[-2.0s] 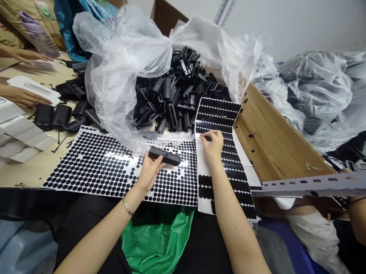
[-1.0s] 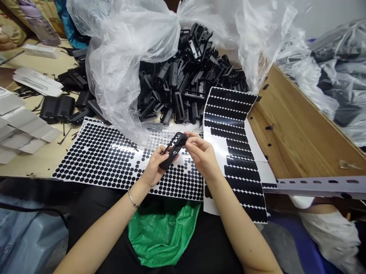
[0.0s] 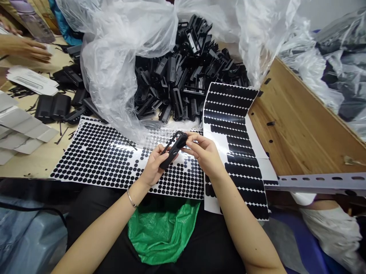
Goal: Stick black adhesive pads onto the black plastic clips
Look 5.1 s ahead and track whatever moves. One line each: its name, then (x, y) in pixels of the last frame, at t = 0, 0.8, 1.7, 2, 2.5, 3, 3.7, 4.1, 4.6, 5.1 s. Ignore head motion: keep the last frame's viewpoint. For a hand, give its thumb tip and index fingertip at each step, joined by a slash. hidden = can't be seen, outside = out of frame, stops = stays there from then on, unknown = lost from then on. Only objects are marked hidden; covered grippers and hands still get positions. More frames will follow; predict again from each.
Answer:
black plastic clip: (173, 150) (173, 149) (174, 149) (173, 149) (173, 150) (174, 150) (177, 153) (177, 155) (171, 166) (178, 212)
left hand: (171, 151)/(164, 154) (170, 151)/(163, 154) (170, 152)/(162, 154) (170, 152)/(163, 155) (171, 152)/(163, 155) (172, 151)/(164, 155) (172, 153)/(166, 156) (174, 158)/(167, 160) (177, 160)/(175, 153) (179, 223)/(185, 200)
right hand: (186, 141)/(188, 145) (185, 141)/(187, 145) (185, 140)/(187, 145) (184, 141)/(187, 145) (184, 141)/(186, 143) (184, 141)/(189, 143) (188, 145)/(183, 136) (187, 145)/(182, 138) (171, 158)/(162, 151) (172, 127)/(167, 118)

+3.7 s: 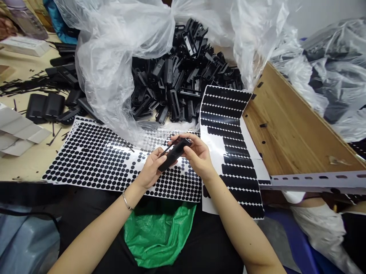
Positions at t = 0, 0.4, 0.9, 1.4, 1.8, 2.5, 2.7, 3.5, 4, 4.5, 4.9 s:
black plastic clip: (174, 154) (173, 156) (168, 167) (175, 212) hidden hidden hidden hidden hidden hidden hidden
black plastic clip: hidden hidden hidden hidden (159, 113) (153, 146) (159, 152) (162, 152) (160, 153) (160, 153) (165, 155)
left hand: (169, 154)/(163, 157) (170, 159)/(164, 161) (174, 161)/(172, 154) (176, 224)/(182, 200) (161, 195)/(176, 169) (159, 151)/(159, 143) (160, 150)/(164, 152) (167, 157)/(166, 153) (165, 158)/(166, 152) (165, 159)/(165, 155) (168, 161)/(169, 155)
right hand: (184, 146)/(180, 137) (184, 146)/(179, 139) (168, 159)/(159, 152) (169, 128)/(164, 119) (163, 117)/(157, 107) (172, 146)/(167, 145) (173, 146)/(170, 150) (165, 150)/(166, 152) (164, 150)/(166, 153) (163, 154)/(170, 160) (165, 155)/(164, 147)

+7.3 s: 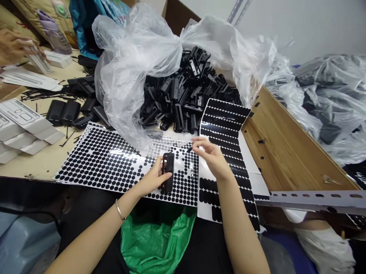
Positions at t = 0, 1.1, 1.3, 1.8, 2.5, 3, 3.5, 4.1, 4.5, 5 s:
black plastic clip: (167, 173) (166, 172) (166, 173) (166, 172) (167, 172) (167, 173) (166, 173) (167, 176) (164, 174) (161, 182)
oblong black adhesive pad: (190, 148) (171, 161) (171, 161) (171, 161) (171, 161) (171, 162) (170, 163) hidden hidden hidden
left hand: (174, 171)/(170, 158) (169, 173)/(170, 160) (168, 173)/(170, 161) (169, 173)/(170, 161) (169, 174)/(170, 162) (168, 174)/(169, 163) (168, 175)/(169, 162) (170, 168)/(170, 166) (169, 164)/(168, 162) (163, 165)/(162, 170)
right hand: (190, 146)/(190, 149) (173, 158)/(173, 161) (173, 158)/(172, 161) (173, 158)/(173, 161) (173, 159)/(174, 162) (173, 159)/(174, 160) (172, 158)/(180, 153) (168, 163)/(165, 160) (173, 147)/(163, 150) (174, 136)/(173, 127)

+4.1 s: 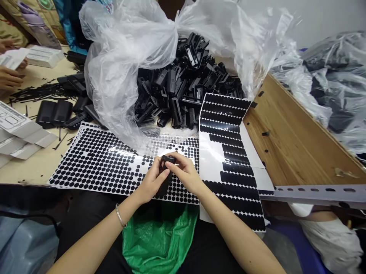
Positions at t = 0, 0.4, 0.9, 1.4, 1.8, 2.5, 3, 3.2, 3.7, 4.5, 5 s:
black plastic clip: (165, 175) (162, 174) (158, 182) hidden hidden hidden hidden hidden hidden hidden hidden
black plastic clip: hidden hidden hidden (183, 128) (166, 172) (169, 170) (169, 170) (169, 170) (165, 157) stops
black plastic clip: (176, 112) (176, 112) (175, 111) (175, 136) (182, 133) stops
left hand: (168, 167)/(168, 164) (166, 163)/(166, 160) (160, 164)/(159, 169) (165, 171)/(164, 182) (170, 168)/(171, 166) (171, 167)/(169, 157) (170, 167)/(170, 157) (170, 167)/(170, 158) (164, 158)/(161, 152) stops
right hand: (165, 162)/(162, 159) (170, 145)/(160, 148) (173, 132)/(171, 123) (184, 131)/(189, 130) (175, 154)/(172, 150) (176, 153)/(173, 154) (176, 153)/(170, 153) (175, 152)/(171, 155) (174, 151)/(174, 154) (168, 157)/(168, 158) (169, 159)/(169, 165)

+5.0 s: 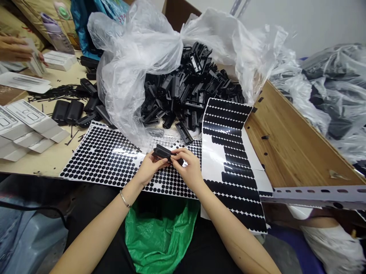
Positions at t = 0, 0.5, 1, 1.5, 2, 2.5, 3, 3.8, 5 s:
black plastic clip: (168, 155) (172, 162) (171, 159) (167, 164) (168, 165) (168, 165) (169, 165) (172, 167) (171, 167)
oblong black adhesive pad: hidden hidden hidden (215, 137) (214, 135) (215, 137) (221, 137) (174, 155) (174, 156)
left hand: (169, 158)/(165, 154) (173, 163)/(168, 158) (172, 161)/(168, 156) (170, 156)/(167, 153) (171, 157)/(167, 153) (171, 157)/(168, 152) (171, 157)/(168, 153) (174, 159)/(172, 155) (175, 160)/(172, 157)
right hand: (172, 157)/(172, 163) (179, 158)/(184, 135) (175, 159)/(174, 142) (213, 138)/(209, 134) (212, 136)/(210, 134) (210, 136)/(208, 135) (215, 133)/(215, 134) (177, 150)/(177, 155) (176, 151)/(175, 156)

